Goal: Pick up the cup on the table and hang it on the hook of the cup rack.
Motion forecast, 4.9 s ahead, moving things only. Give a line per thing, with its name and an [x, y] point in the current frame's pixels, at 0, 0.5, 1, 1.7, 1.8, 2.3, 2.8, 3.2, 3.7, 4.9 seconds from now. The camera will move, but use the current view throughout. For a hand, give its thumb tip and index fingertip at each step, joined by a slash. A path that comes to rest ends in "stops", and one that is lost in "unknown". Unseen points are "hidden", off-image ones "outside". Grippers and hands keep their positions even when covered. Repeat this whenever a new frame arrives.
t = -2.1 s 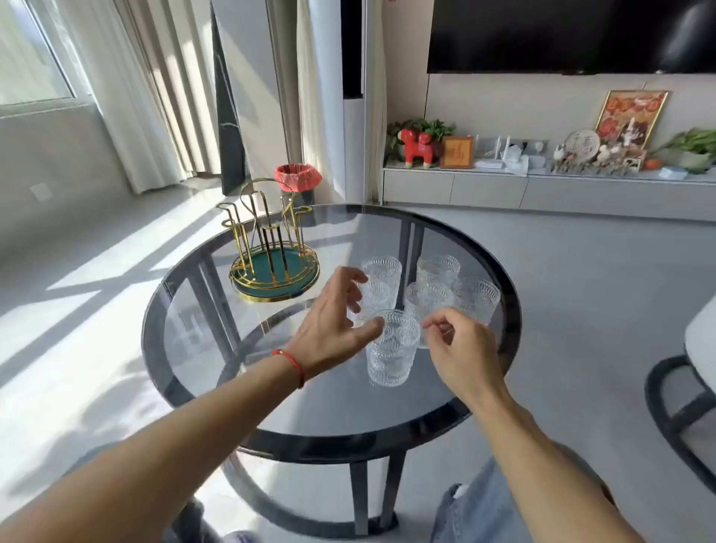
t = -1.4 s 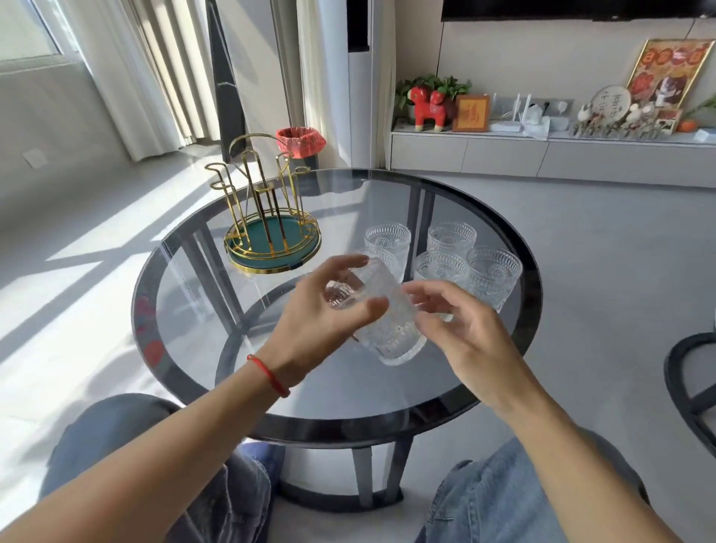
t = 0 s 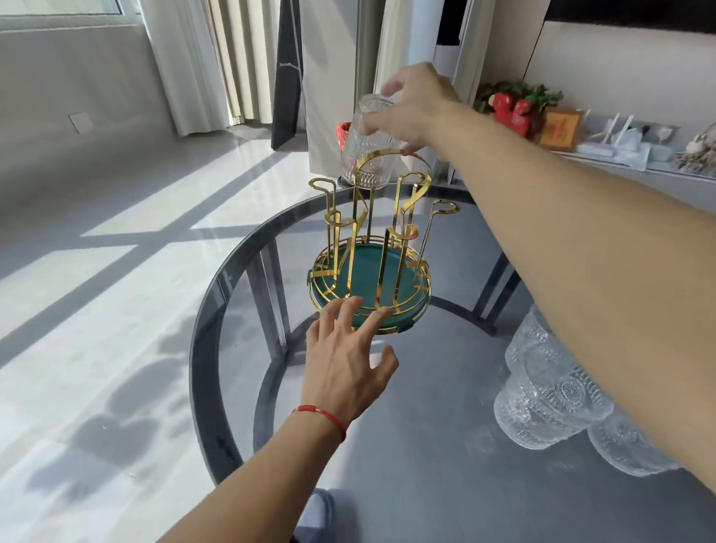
clear ribbed glass cup: [371, 143] [360, 197] stops
clear ribbed glass cup: [546, 400] [546, 400] [546, 400] [546, 394] [542, 394] [508, 343] [546, 227] [505, 167] [446, 163] [406, 204]
left hand: [392, 348]/[385, 311] [394, 345]/[384, 314] [392, 343]/[377, 302] [582, 425]/[536, 342] [584, 419]/[528, 342] [499, 300]/[493, 314] [420, 341]/[401, 316] [414, 347]/[398, 305] [397, 357]/[393, 320] [390, 354]/[391, 315]
right hand: [356, 125]/[384, 93] [345, 185]/[362, 184] [405, 134]/[403, 138] [664, 367]/[639, 378] [671, 373]/[648, 383] [531, 390]/[560, 320] [557, 230]/[599, 187] [516, 140]/[548, 131] [445, 145]/[464, 108] [498, 185]/[482, 159]

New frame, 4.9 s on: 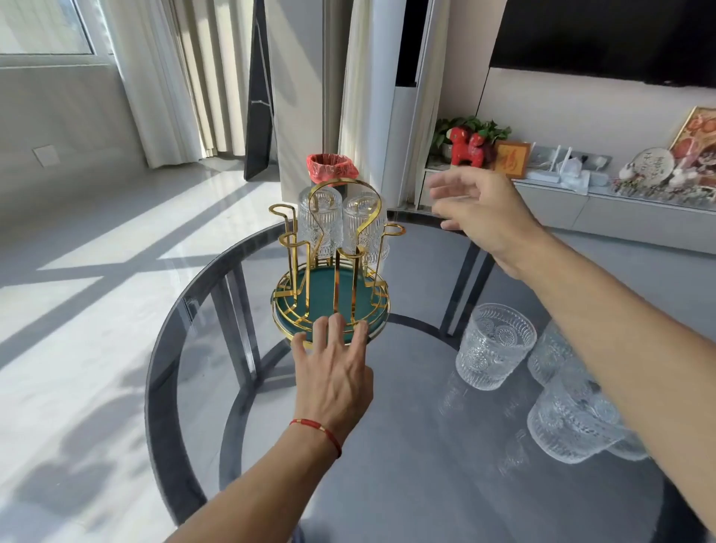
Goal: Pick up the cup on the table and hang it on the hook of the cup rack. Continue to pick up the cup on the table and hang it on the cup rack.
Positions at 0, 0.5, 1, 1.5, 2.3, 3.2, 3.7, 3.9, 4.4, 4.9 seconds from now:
clear ribbed glass cup: [493, 346] [493, 346] [490, 363] [427, 359] [332, 185] [278, 213] [280, 240] stops
clear ribbed glass cup: [575, 418] [575, 418] [575, 418] [575, 418] [575, 418] [575, 418] [575, 418] [575, 418] [575, 418] [597, 425]
left hand: [353, 370]/[353, 332] [497, 390]/[472, 317] [523, 375]/[473, 306] [411, 343]/[410, 341] [344, 359]/[327, 325] [342, 356]/[323, 322] [339, 357]/[324, 323] [336, 357]/[321, 323] [440, 404]/[431, 369] [626, 464]/[569, 376]
right hand: [440, 208]/[425, 185] [548, 371]/[524, 359] [565, 370]/[545, 366] [448, 359]/[445, 338] [348, 155]/[379, 126] [255, 194]/[278, 167] [265, 223]/[270, 201] [286, 229]/[280, 221] [559, 429]/[538, 403] [598, 468]/[620, 421]

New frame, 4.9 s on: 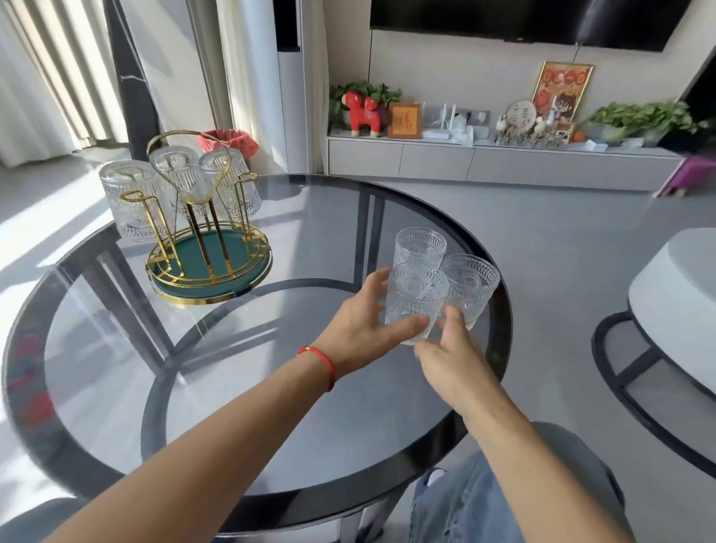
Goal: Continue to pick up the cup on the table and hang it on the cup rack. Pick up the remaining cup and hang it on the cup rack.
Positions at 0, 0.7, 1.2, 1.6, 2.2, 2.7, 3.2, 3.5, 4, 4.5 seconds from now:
clear ribbed glass cup: [414, 302] [338, 290] [319, 264] [276, 146] [246, 192] [239, 205] [246, 202] stops
clear ribbed glass cup: [467, 289] [467, 289] [467, 289] [467, 289] [467, 289] [467, 289] [467, 289] [455, 285] [408, 294] [312, 287]
left hand: [426, 321]/[396, 272] [354, 307]/[325, 257] [277, 296]/[258, 254] [250, 314]/[244, 284] [244, 322]/[241, 289] [231, 323]/[232, 296] [307, 320]/[317, 297] [349, 329]/[357, 293] [403, 311]/[373, 268] [286, 260]/[294, 263]
right hand: [417, 333]/[439, 300] [367, 276]/[347, 278] [311, 242]/[336, 235] [257, 125]/[298, 98] [224, 191]/[238, 148] [227, 212]/[232, 165] [372, 297]/[353, 270] [425, 294]/[491, 245] [389, 324]/[406, 255] [328, 278]/[316, 276]

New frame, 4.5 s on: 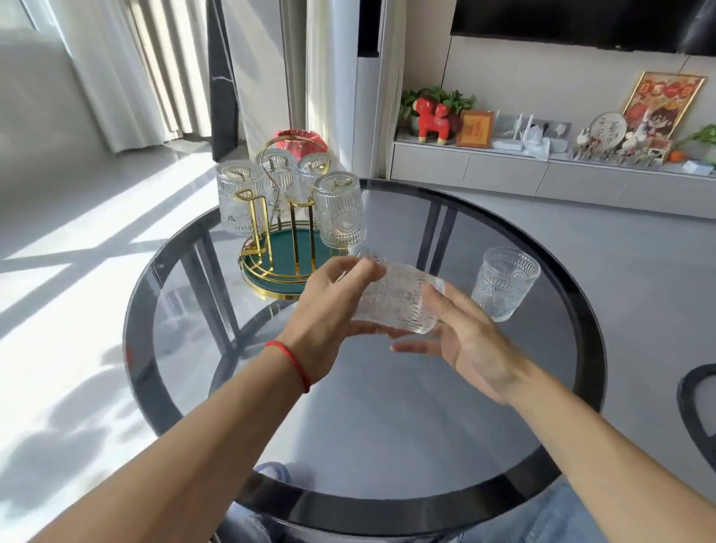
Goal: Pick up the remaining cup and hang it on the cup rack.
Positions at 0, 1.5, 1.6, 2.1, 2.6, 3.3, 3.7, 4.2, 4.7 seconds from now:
clear ribbed glass cup: [397, 298] [246, 226] [245, 226] [252, 223] stops
clear ribbed glass cup: [505, 284] [505, 284] [505, 284] [491, 276] [479, 283] [383, 287] [335, 197] [303, 215] [299, 232]
left hand: [382, 271]/[382, 272] [312, 317]/[298, 275] [313, 317]/[299, 274] [386, 309]/[383, 281] [412, 319]/[409, 292] [354, 273]/[356, 263] [323, 327]/[323, 296] [318, 325]/[315, 304] [317, 325]/[314, 303]
right hand: [419, 292]/[399, 287] [220, 208]/[241, 173] [236, 212]/[248, 180] [472, 297]/[511, 251] [455, 295]/[491, 274] [397, 281]/[400, 266] [327, 189]/[348, 145] [274, 200]/[285, 166] [301, 214]/[310, 188]

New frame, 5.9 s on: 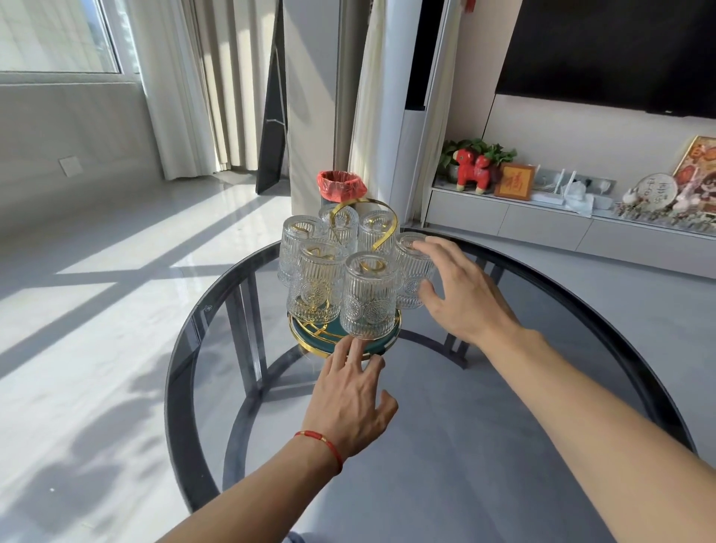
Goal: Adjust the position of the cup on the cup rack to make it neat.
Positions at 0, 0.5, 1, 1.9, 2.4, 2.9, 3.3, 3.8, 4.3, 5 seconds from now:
clear ribbed glass cup: [378, 231] [378, 231] [378, 231] [378, 231] [378, 231] [380, 229] [364, 232] stops
right hand: [422, 281]/[416, 244] [424, 285]/[410, 237] [431, 283]/[415, 233] [403, 185]/[393, 192] [398, 181]/[374, 207] [405, 186]/[378, 219] [406, 171]/[366, 192] [335, 161]/[331, 214] [329, 161]/[325, 213] [324, 165]/[328, 216]

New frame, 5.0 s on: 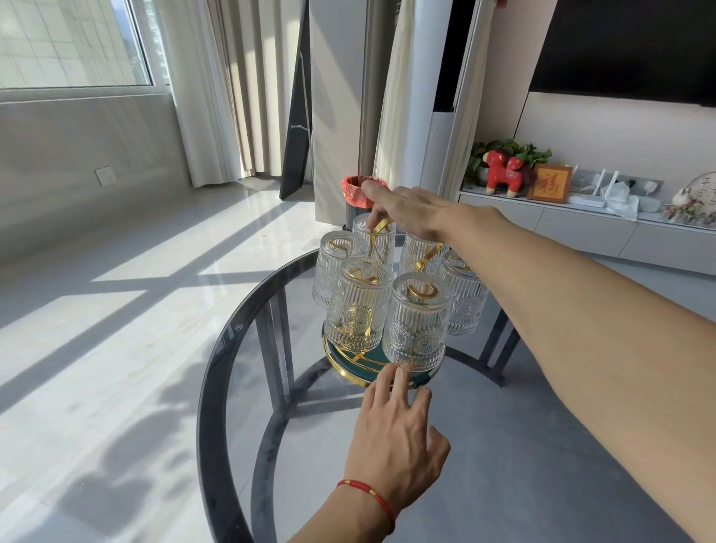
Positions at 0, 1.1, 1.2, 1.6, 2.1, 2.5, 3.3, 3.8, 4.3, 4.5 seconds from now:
left hand: [432, 428]/[420, 406] [432, 427]/[419, 404] [432, 426]/[418, 404] [433, 427]/[419, 404] [434, 427]/[420, 403] [431, 427]/[418, 404] [431, 432]/[429, 388] [431, 432]/[427, 388] [431, 427]/[419, 403] [432, 425]/[418, 401]
right hand: [366, 177]/[367, 231] [348, 234]/[350, 247] [347, 231]/[340, 248] [368, 229]/[330, 242] [366, 239]/[328, 246] [359, 232]/[330, 231] [355, 323]/[345, 278] [366, 335]/[345, 283] [383, 325]/[362, 271] [439, 322]/[427, 281]

